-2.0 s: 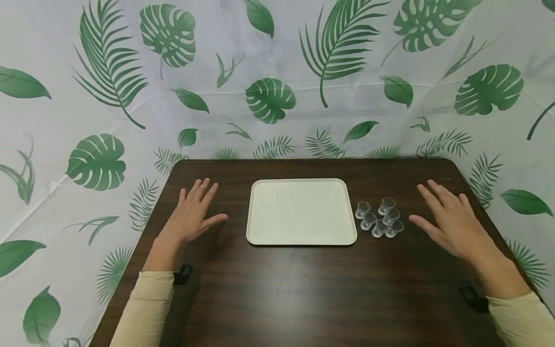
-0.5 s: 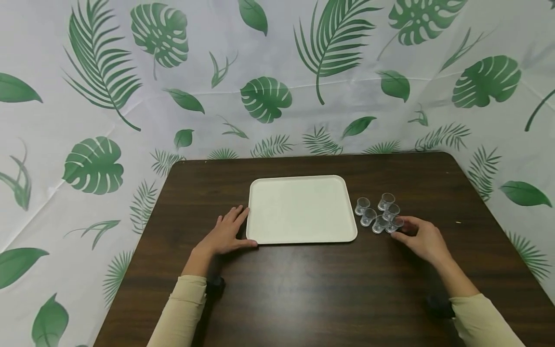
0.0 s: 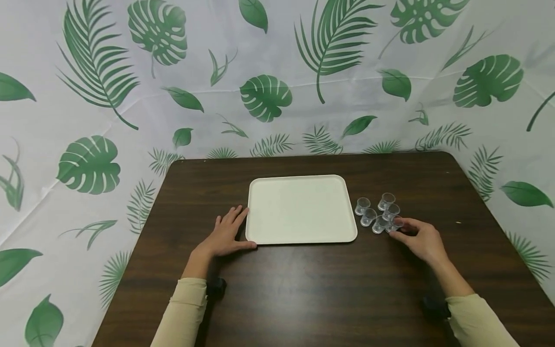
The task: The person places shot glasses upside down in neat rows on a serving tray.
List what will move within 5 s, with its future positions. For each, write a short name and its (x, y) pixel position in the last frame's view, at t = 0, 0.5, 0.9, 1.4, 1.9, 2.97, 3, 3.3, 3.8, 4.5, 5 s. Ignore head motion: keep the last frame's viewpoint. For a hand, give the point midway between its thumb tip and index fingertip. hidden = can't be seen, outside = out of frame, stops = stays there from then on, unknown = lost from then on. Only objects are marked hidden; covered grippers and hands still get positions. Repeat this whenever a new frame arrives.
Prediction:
clear shot glass: (395, 225) (396, 225) (405, 218) (359, 192) (284, 200) (257, 203) stops
right hand: (395, 226) (396, 227) (405, 220) (363, 195) (281, 200) (258, 202) (258, 202) (258, 201) (264, 202) (319, 209) (391, 222)

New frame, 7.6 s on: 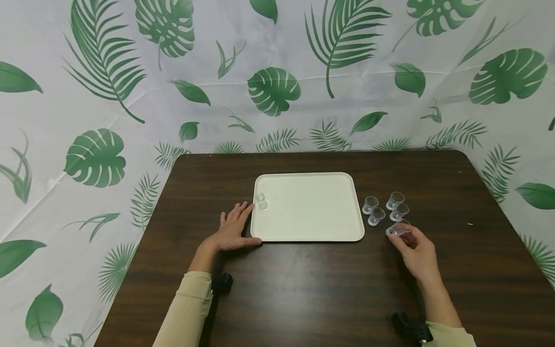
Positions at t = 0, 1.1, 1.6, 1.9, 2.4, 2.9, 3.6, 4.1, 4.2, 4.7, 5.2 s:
clear shot glass: (398, 229) (330, 204) (294, 200) (280, 199) (275, 201) stops
right hand: (395, 230) (326, 205) (295, 197) (282, 197) (277, 198) (276, 198) (283, 201) (299, 209) (304, 214) (361, 222) (403, 223)

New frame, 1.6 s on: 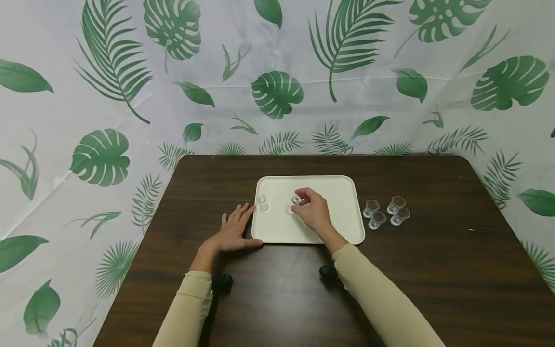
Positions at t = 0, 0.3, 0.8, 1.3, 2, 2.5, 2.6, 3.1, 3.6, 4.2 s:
clear shot glass: (295, 202) (282, 201) (276, 203) stops
right hand: (296, 199) (283, 199) (278, 200) (277, 200) (285, 203) (300, 211) (305, 216) (362, 225) (404, 227) (404, 217)

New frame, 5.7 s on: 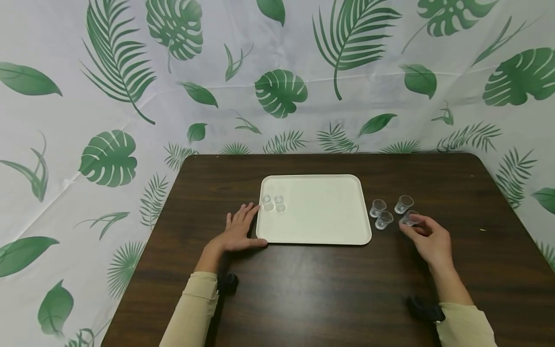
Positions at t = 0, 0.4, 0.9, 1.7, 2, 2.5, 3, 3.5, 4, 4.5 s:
clear shot glass: (409, 219) (419, 222) (411, 200) (323, 198) (308, 200) (296, 202) stops
right hand: (408, 221) (415, 224) (410, 203) (321, 197) (306, 198) (297, 199) (293, 199) (293, 200) (294, 200) (311, 202)

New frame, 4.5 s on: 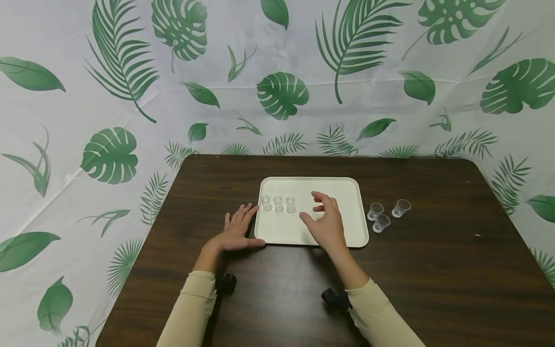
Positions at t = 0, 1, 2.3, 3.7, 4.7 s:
clear shot glass: (401, 208) (401, 208) (400, 208) (411, 208) (351, 192)
right hand: (309, 203) (417, 220) (401, 210) (408, 211) (352, 194)

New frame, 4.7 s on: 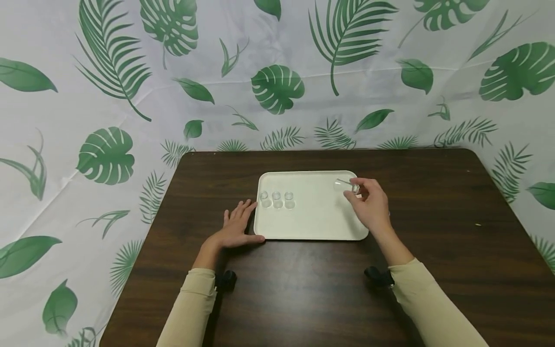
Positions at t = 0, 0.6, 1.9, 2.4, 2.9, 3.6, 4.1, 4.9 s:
clear shot glass: (349, 185) (313, 196) (303, 199) stops
right hand: (350, 187) (312, 194) (303, 196) (305, 194) (332, 196) (384, 210) (387, 215) (382, 218)

